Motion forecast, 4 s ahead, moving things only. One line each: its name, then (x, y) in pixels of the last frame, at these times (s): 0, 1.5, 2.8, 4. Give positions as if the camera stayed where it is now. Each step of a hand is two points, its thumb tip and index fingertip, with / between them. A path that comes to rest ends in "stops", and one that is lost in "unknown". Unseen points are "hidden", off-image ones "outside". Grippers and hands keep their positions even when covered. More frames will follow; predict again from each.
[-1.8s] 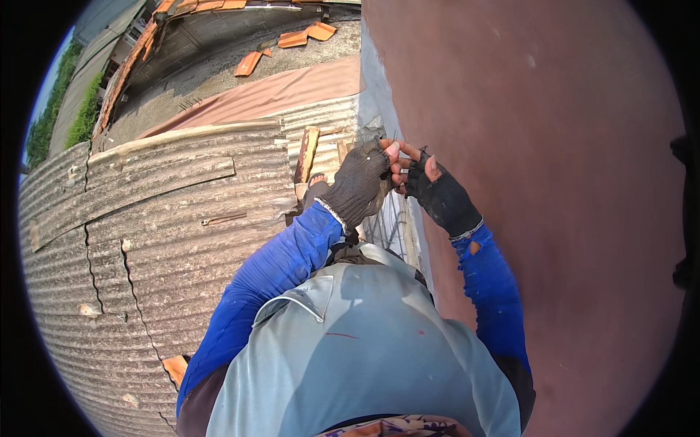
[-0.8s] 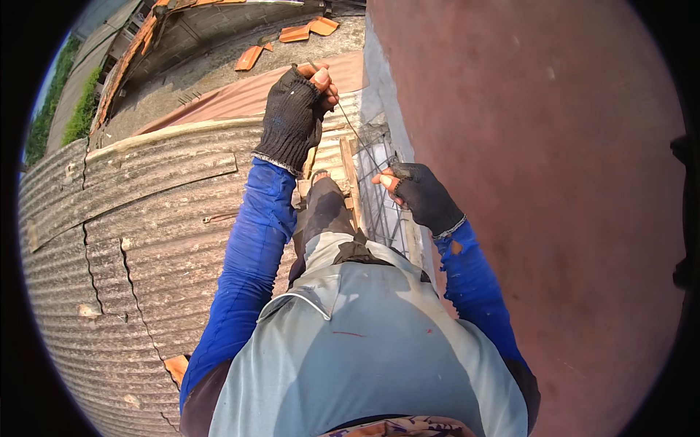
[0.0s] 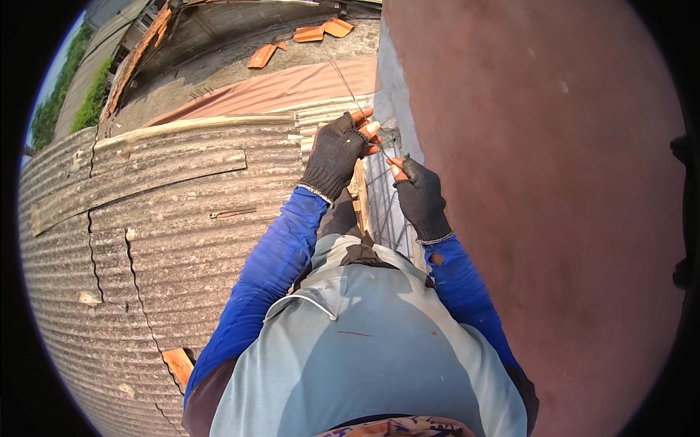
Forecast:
thin metal tie wire: (361, 111) (363, 124) (309, 116) (269, 156)
left hand: (372, 125)/(368, 113) (273, 96)/(280, 97) (226, 95)/(233, 96) (160, 106)/(163, 104)
right hand: (395, 169)/(391, 158) (446, 152)/(442, 145) (397, 130)/(393, 121) (371, 205)/(357, 195)

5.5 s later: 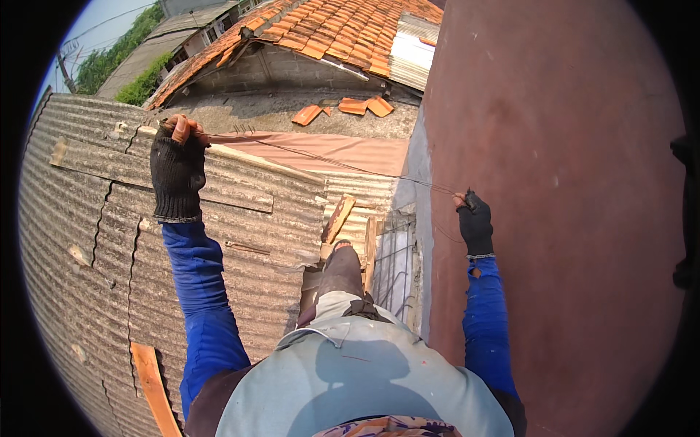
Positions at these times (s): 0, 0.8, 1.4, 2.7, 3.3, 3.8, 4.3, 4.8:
thin metal tie wire: (339, 164) (321, 181) (299, 198) (397, 183) (384, 183) (366, 207) (338, 216) (349, 202)
left hand: (175, 121)/(186, 122) (137, 103)/(142, 108) (147, 106)/(151, 108) (324, 157)/(323, 157) (280, 121)/(289, 119) (275, 132)/(278, 133) (267, 125)/(269, 128) (267, 126)/(275, 130)
right hand: (455, 200)/(455, 197) (451, 240)/(439, 243) (416, 256)/(415, 251) (451, 205)/(448, 203) (457, 227)/(453, 228) (443, 270)/(439, 270) (400, 288)/(395, 284) (422, 265)/(419, 266)

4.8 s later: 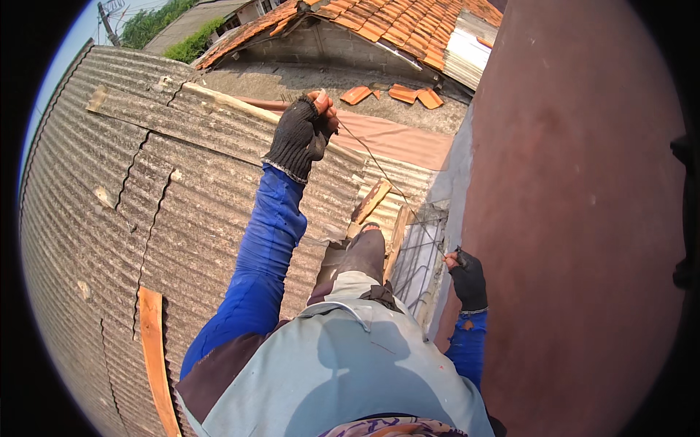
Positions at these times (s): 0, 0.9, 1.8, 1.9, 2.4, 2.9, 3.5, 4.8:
thin metal tie wire: (388, 180) (548, 138) (417, 215) (414, 215) (397, 223) (392, 214) (408, 212) (374, 198)
left hand: (318, 91)/(326, 96) (465, 157)/(469, 147) (406, 195)/(412, 192) (398, 187)/(405, 186) (375, 177)/(377, 173) (357, 160)/(360, 157) (366, 154)/(369, 157) (357, 154)/(358, 148)
right hand: (448, 259)/(444, 260) (442, 194)/(448, 179) (436, 230)/(432, 223) (429, 237)/(425, 230) (427, 259)/(423, 252) (430, 264)/(427, 257) (447, 256)/(448, 251) (413, 261)/(409, 259)

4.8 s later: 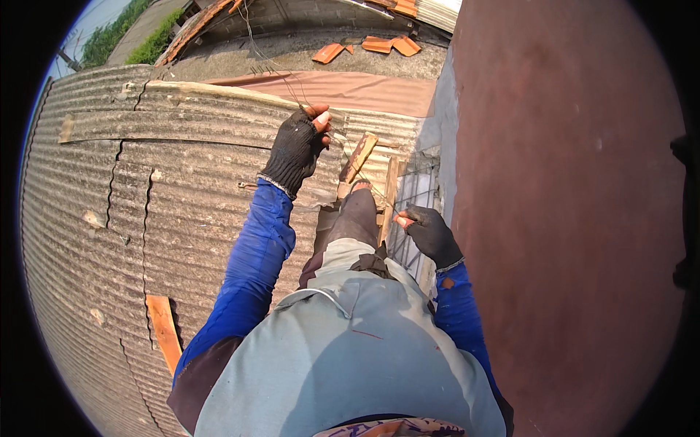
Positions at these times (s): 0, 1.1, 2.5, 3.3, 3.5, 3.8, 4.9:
thin metal tie wire: (348, 158) (371, 170) (354, 215) (381, 206) (385, 211) (336, 188) (349, 201)
left hand: (321, 114)/(323, 107) (325, 131)/(326, 127) (290, 144)/(295, 143) (278, 135)/(283, 133) (281, 135)/(287, 132) (260, 106)/(262, 102) (255, 114)/(262, 113)
right hand: (402, 221)/(398, 219) (414, 212)/(413, 208) (421, 260)/(419, 256) (454, 251)/(454, 245) (460, 242)/(460, 237) (404, 283)/(403, 279) (441, 263)/(438, 265)

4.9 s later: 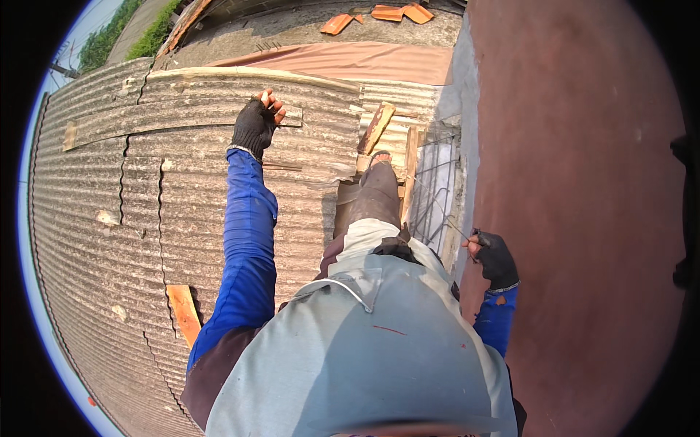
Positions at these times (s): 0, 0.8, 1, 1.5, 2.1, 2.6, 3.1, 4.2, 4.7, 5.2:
thin metal tie wire: (372, 180) (377, 172) (385, 179) (399, 180) (379, 161) (422, 152) (453, 124) (375, 135) (354, 140) (348, 140)
left hand: (263, 93)/(270, 91) (251, 86)/(255, 84) (260, 93)/(262, 88) (291, 105)/(290, 100) (256, 50)/(261, 55) (251, 5)/(264, 9) (262, 25)/(259, 26) (239, 25)/(245, 28) (226, 42)/(232, 42) (182, 60)/(191, 60)
right hand: (469, 245)/(465, 246) (484, 229)/(478, 231) (487, 229)/(484, 228) (490, 228)/(488, 227) (452, 252)/(454, 249) (499, 227)/(498, 225) (527, 241)/(514, 235) (466, 232)/(463, 227) (462, 230)/(462, 226) (468, 223)/(462, 227)

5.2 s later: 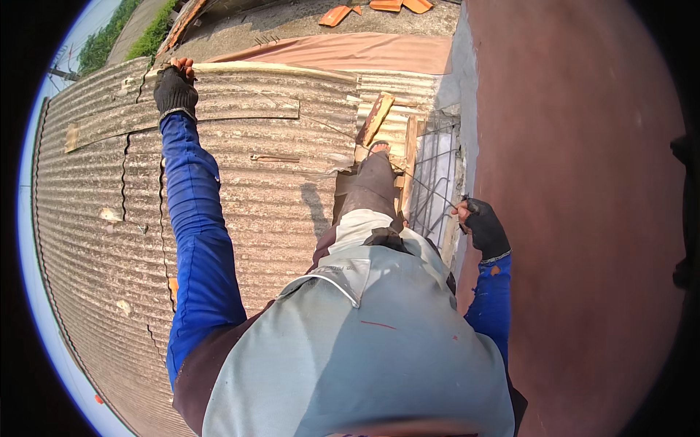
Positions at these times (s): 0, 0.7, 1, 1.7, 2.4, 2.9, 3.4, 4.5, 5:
thin metal tie wire: (334, 129) (382, 113) (376, 122) (449, 160) (507, 130) (504, 134) (499, 137) (478, 133) (479, 133)
rusty metal pincers: (275, 157) (275, 157) (275, 157) (275, 157) (275, 157) (274, 165) (285, 156) (330, 205) (332, 192)
left hand: (173, 60)/(182, 59) (237, 44)/(245, 43) (244, 52)/(256, 51) (303, 145)/(298, 142) (275, 170)/(277, 179) (267, 173)/(267, 180) (268, 168)/(271, 172) (318, 216)/(318, 218) (326, 207)/(322, 212)
right hand: (460, 213)/(455, 216) (474, 194)/(467, 179) (474, 196)/(464, 190) (463, 173)/(462, 176) (523, 162)/(524, 168) (520, 166)/(521, 173) (515, 164)/(517, 170) (499, 176)/(499, 177) (496, 180)/(495, 180)

